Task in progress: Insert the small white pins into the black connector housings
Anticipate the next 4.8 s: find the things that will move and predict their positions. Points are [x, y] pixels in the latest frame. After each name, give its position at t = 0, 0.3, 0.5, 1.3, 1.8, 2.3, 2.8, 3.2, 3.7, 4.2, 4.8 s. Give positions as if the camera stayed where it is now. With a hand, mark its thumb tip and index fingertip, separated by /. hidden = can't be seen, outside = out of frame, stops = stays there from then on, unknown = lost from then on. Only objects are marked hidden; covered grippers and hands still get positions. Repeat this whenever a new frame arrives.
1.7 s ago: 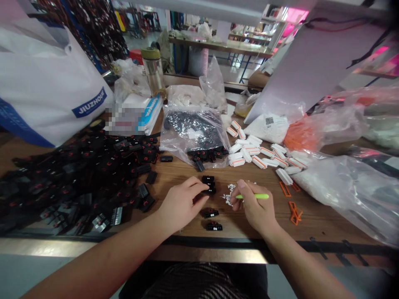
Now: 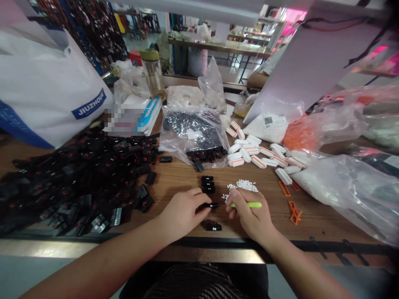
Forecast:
green-handled awl: [246, 205] [245, 204] [245, 204] [253, 205] [266, 196] [247, 205] [245, 206] [242, 202] [245, 204] [242, 217] [245, 209]
black connector housing: [209, 205] [209, 205] [209, 205] [208, 196] stops
black connector housing: [213, 227] [213, 227] [213, 227] [213, 227] [211, 220] [209, 209] stops
left hand: [207, 208]/[212, 206] [208, 209]/[212, 206] [208, 208]/[212, 206] [205, 200]/[210, 197] [212, 223]/[216, 219] [210, 211]/[214, 205] [209, 211]/[214, 207] [209, 211]/[214, 207] [210, 210]/[215, 206] [209, 211]/[213, 208] [208, 211]/[208, 210]
right hand: [230, 191]/[228, 209] [231, 190]/[227, 209] [231, 189]/[227, 209] [238, 191]/[231, 207] [251, 180]/[243, 199] [232, 191]/[229, 211] [231, 193]/[228, 212] [229, 189]/[226, 209] [231, 189]/[227, 210] [225, 202]/[227, 220] [230, 194]/[226, 213]

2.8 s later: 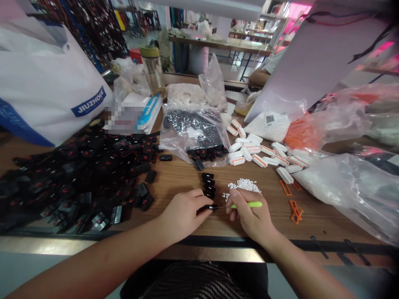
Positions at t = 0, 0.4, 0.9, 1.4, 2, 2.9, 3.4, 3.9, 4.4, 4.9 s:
green-handled awl: [246, 205] [243, 201] [246, 203] [242, 215] [245, 207] [242, 204] [275, 199] [278, 206] [277, 208] [305, 189]
left hand: [210, 210]/[215, 206] [210, 210]/[215, 206] [210, 209]/[215, 205] [210, 210]/[213, 207] [209, 210]/[209, 209] [209, 211]/[209, 210] [211, 210]/[209, 195] [195, 196]/[194, 194] [146, 155]/[149, 156] [201, 167]/[201, 162]
right hand: [232, 191]/[229, 211] [230, 188]/[227, 208] [232, 188]/[228, 209] [225, 201]/[227, 219] [230, 193]/[227, 212] [229, 188]/[226, 209] [260, 178]/[248, 196] [261, 182]/[247, 196] [258, 184]/[244, 198] [280, 169]/[267, 180]

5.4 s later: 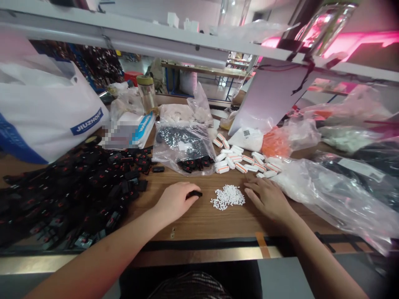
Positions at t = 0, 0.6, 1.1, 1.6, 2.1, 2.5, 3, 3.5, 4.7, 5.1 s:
green-handled awl: [255, 187] [245, 190] stops
black connector housing: [195, 194] [194, 181] [201, 206] stops
left hand: [196, 195]/[201, 192] [195, 186]/[200, 181] [203, 210]/[205, 205] stops
right hand: [246, 190]/[244, 186] [241, 186]/[240, 191] [231, 188]/[230, 191] [209, 205]/[210, 209] [207, 205]/[206, 210] [208, 207]/[203, 210] [239, 186]/[236, 188] [240, 187]/[238, 191] [207, 206]/[203, 210] [208, 207]/[204, 209]

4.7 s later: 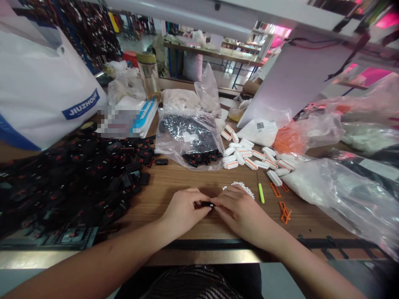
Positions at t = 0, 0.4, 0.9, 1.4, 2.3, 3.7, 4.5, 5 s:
green-handled awl: [261, 190] [261, 190] [261, 190] [261, 190] [245, 197] [247, 201] [243, 206] [277, 207]
left hand: [209, 207]/[214, 206] [208, 208]/[214, 204] [208, 208]/[213, 203] [209, 209]/[213, 204] [208, 203]/[214, 198] [209, 203]/[214, 200] [209, 203]/[213, 200] [148, 163]/[153, 156]
right hand: [215, 205]/[210, 209] [216, 206]/[212, 209] [222, 209]/[212, 205] [269, 187]/[254, 183] [235, 186]/[230, 196] [236, 188]/[230, 204] [229, 193]/[226, 210] [265, 186]/[252, 197]

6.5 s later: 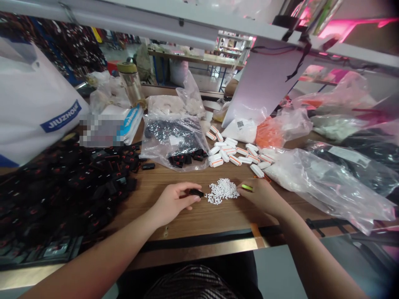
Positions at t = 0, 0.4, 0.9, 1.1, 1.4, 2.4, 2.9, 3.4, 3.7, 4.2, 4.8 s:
green-handled awl: [247, 189] [248, 184] [251, 185] [248, 188] [248, 188] [248, 186] [247, 183] [235, 175] stops
black connector housing: [196, 193] [197, 193] [196, 194] [195, 192] [196, 192] [197, 194] [197, 193] [194, 203] [193, 202] [194, 203] [190, 205]
left hand: [199, 198]/[202, 189] [199, 198]/[202, 191] [199, 198]/[202, 191] [198, 197]/[201, 189] [198, 197]/[200, 190] [199, 197]/[202, 191] [199, 197]/[201, 191] [196, 206]/[202, 202] [196, 206]/[201, 202] [194, 207]/[197, 203] [192, 207]/[199, 203]
right hand: [239, 188]/[244, 196] [243, 185]/[244, 191] [243, 184]/[249, 194] [244, 187]/[249, 194] [243, 186]/[246, 193] [243, 186]/[250, 196] [243, 183]/[243, 189] [242, 175]/[239, 175] [241, 185]/[241, 191] [245, 186]/[244, 191] [198, 202]/[197, 207]

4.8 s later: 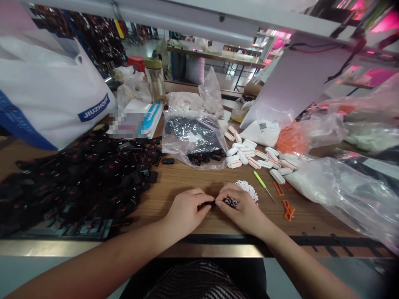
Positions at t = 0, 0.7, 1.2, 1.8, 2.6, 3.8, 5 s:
right hand: [218, 201]/[217, 206] [216, 202]/[216, 208] [217, 204]/[214, 206] [217, 205]/[214, 207] [250, 182]/[248, 186] [252, 183]/[250, 187] [215, 204]/[214, 208]

